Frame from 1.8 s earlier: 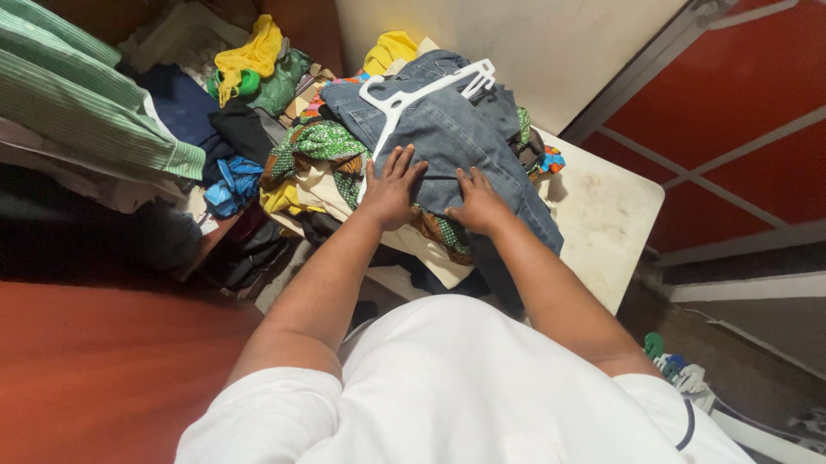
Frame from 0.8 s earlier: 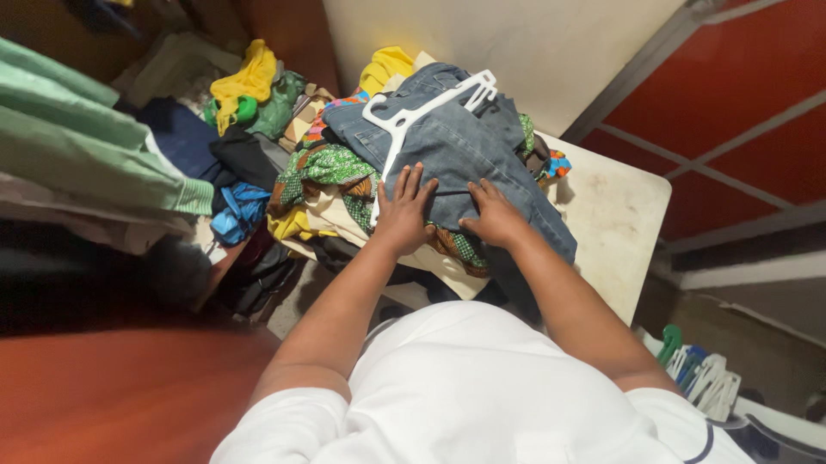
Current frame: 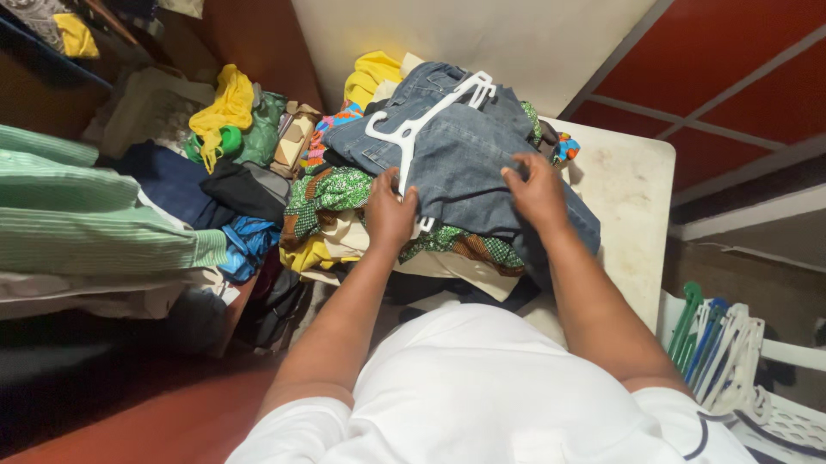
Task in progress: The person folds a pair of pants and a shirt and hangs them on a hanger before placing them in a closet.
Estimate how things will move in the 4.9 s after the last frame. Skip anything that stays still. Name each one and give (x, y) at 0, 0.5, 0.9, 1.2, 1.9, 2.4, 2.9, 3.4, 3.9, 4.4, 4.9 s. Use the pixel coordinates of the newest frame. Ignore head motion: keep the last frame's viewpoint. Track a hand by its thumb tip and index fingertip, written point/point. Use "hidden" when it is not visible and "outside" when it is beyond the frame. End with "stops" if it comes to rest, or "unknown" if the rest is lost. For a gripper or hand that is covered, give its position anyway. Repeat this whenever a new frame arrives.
blue denim jeans: (467, 161) (468, 159) (471, 159) (475, 158) (483, 155) (482, 156) (493, 155) (504, 156) (521, 153) (515, 149) (462, 134)
white plastic hanger: (418, 134) (419, 132) (455, 89) (469, 79) (542, 116) (543, 118) (520, 88) (505, 92) (503, 52) (499, 54) (575, 86)
left hand: (414, 188)/(395, 171) (423, 181)/(417, 184) (442, 176)/(436, 159) (441, 167)/(443, 156) (491, 200)/(489, 173) (484, 197)/(482, 171) (465, 163)/(462, 141) (458, 160)/(452, 136) (452, 134)/(444, 120) (462, 138)/(457, 130) (530, 192)/(523, 166)
right hand: (504, 173)/(517, 160) (512, 169)/(534, 146) (510, 146)/(535, 115) (531, 135)/(529, 124) (574, 160)/(568, 154) (556, 182)/(553, 176) (585, 155)/(576, 136) (621, 138)/(602, 116) (662, 143)/(646, 137) (614, 170)/(627, 168) (547, 139)/(532, 130)

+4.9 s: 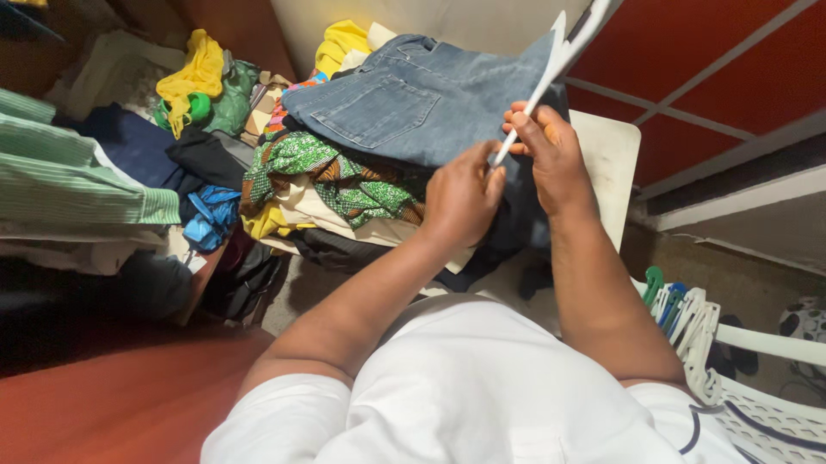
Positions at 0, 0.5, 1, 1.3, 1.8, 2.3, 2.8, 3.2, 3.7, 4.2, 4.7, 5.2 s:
blue denim jeans: (445, 113) (464, 108) (517, 128) (532, 151) (519, 230) (508, 357) (535, 430) outside outside outside outside outside
white plastic hanger: (555, 67) (600, 86) (697, 75) (745, 119) (707, 253) (644, 429) outside outside outside outside outside outside
left hand: (504, 168)/(498, 143) (544, 203)/(545, 178) (529, 213)/(525, 201) (565, 255)/(546, 224) (535, 347)/(522, 281) (498, 419)/(488, 380) (508, 431)/(538, 444) outside (595, 450)/(607, 446) (583, 463)/(582, 423) outside outside
right hand: (522, 116)/(511, 109) (554, 140)/(557, 116) (630, 143)/(636, 119) (670, 182)/(675, 157) (650, 287)/(638, 260) (574, 424)/(566, 415) outside outside outside outside outside outside

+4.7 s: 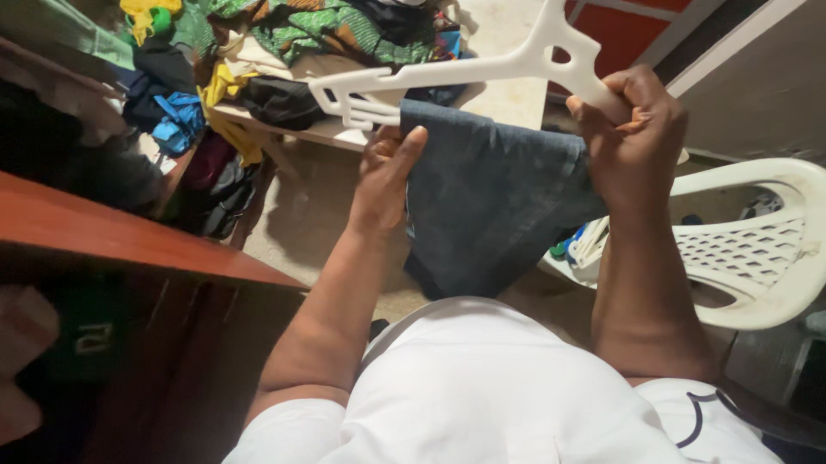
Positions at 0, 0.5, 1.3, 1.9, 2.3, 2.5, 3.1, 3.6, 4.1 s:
blue denim jeans: (488, 193) (431, 205) (428, 217) (430, 180) (449, 192) (449, 195) (461, 181) (469, 177) (460, 185)
white plastic hanger: (549, 64) (493, 102) (496, 136) (501, 110) (512, 118) (506, 120) (528, 99) (544, 93) (523, 109)
left hand: (419, 133)/(425, 128) (400, 174)/(411, 181) (404, 188)/(413, 196) (392, 157)/(398, 157) (423, 137)/(426, 147) (424, 149)/(425, 160) (425, 214)/(421, 207) (413, 218)/(413, 207) (421, 183)/(414, 180)
right hand: (575, 104)/(597, 106) (520, 138)/(537, 147) (509, 163)/(526, 167) (520, 138)/(537, 146) (525, 145)/(541, 152) (518, 150)/(534, 155) (547, 130)/(559, 138) (557, 126)/(575, 136) (542, 138)/(556, 148)

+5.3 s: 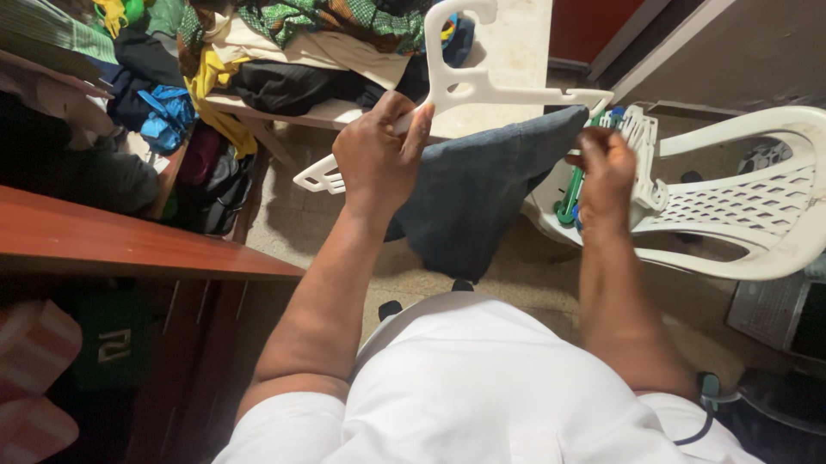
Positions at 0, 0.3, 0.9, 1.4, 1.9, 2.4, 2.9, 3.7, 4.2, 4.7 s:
blue denim jeans: (480, 183) (480, 177) (465, 190) (465, 184) (447, 171) (443, 191) (415, 160) (447, 184) (450, 182) (434, 176)
white plastic hanger: (460, 93) (451, 93) (453, 90) (457, 97) (439, 93) (434, 111) (444, 134) (471, 85) (472, 91) (459, 76)
left hand: (431, 107)/(414, 120) (425, 109)/(408, 122) (427, 105)/(410, 119) (431, 108)/(412, 122) (413, 107)/(396, 120) (408, 136)/(408, 142) (443, 151)/(450, 152) (432, 159)/(422, 137) (396, 121)/(392, 99) (375, 98)/(355, 76)
right hand: (585, 139)/(586, 134) (539, 153)/(543, 126) (529, 138)/(536, 125) (541, 145)/(556, 137) (492, 173)/(489, 154) (513, 162)/(516, 158) (469, 188)/(467, 183) (496, 174)/(497, 179) (508, 188)/(507, 183) (503, 200)/(494, 176)

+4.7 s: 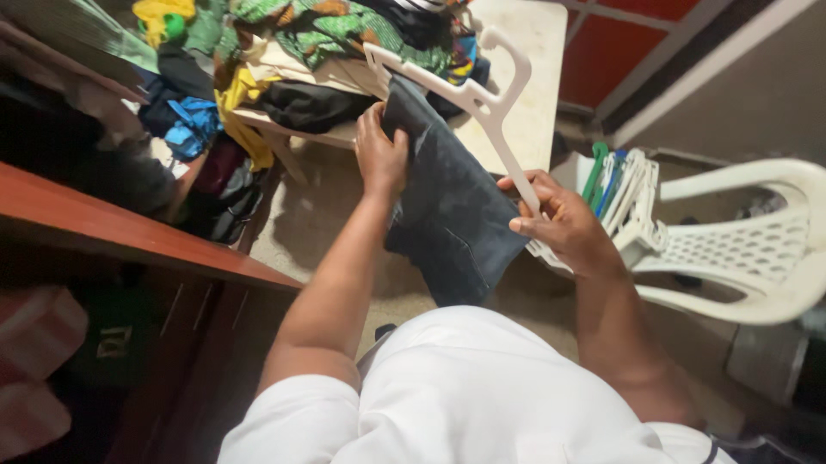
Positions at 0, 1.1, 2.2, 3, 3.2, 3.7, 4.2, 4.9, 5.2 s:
blue denim jeans: (449, 200) (320, 148) outside outside outside outside outside outside outside
white plastic hanger: (480, 111) (326, 10) outside outside outside outside outside outside outside
left hand: (399, 125)/(383, 103) (406, 73)/(387, 47) outside outside outside outside outside outside outside
right hand: (513, 227)/(506, 204) (459, 168)/(424, 130) outside outside outside outside outside outside outside

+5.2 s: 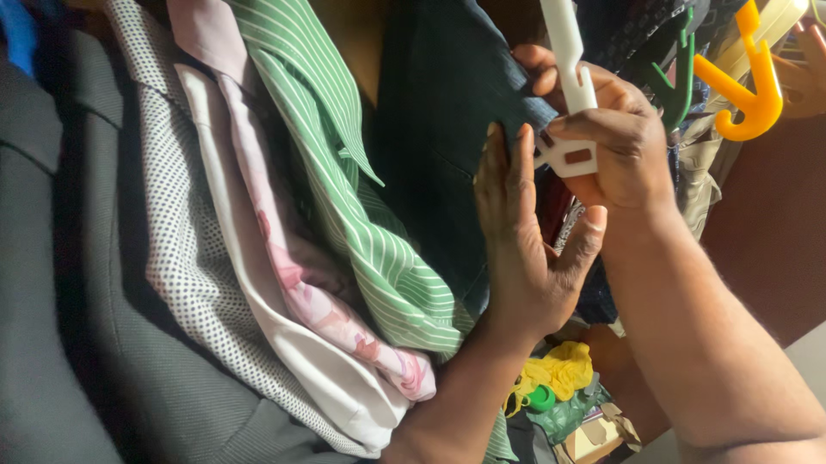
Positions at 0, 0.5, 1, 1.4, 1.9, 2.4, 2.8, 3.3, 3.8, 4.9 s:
blue denim jeans: (445, 122) (438, 118) (433, 116) (500, 97) (550, 104) (453, 86) (460, 139) (449, 126) (456, 110) (456, 110)
white plastic hanger: (568, 58) (544, 60) (531, 58) (620, 40) (649, 20) (517, 15) (465, 14) (432, 9) (461, 25) hidden
left hand: (607, 213)/(522, 139) (590, 201)/(509, 132) (578, 191)/(503, 126) (628, 236)/(548, 137) (632, 337)/(549, 204) (549, 276)/(438, 145) (543, 274)/(433, 152) (558, 270)/(450, 167) (613, 295)/(547, 201) (625, 349)/(592, 287)
right hand: (568, 135)/(550, 93) (538, 122)/(523, 83) (522, 109)/(509, 78) (621, 88)/(588, 31) (647, 55)/(628, 17) (521, 27)/outside (453, 56)/outside (431, 55)/outside (551, 86)/(482, 57) (562, 343)/(547, 325)

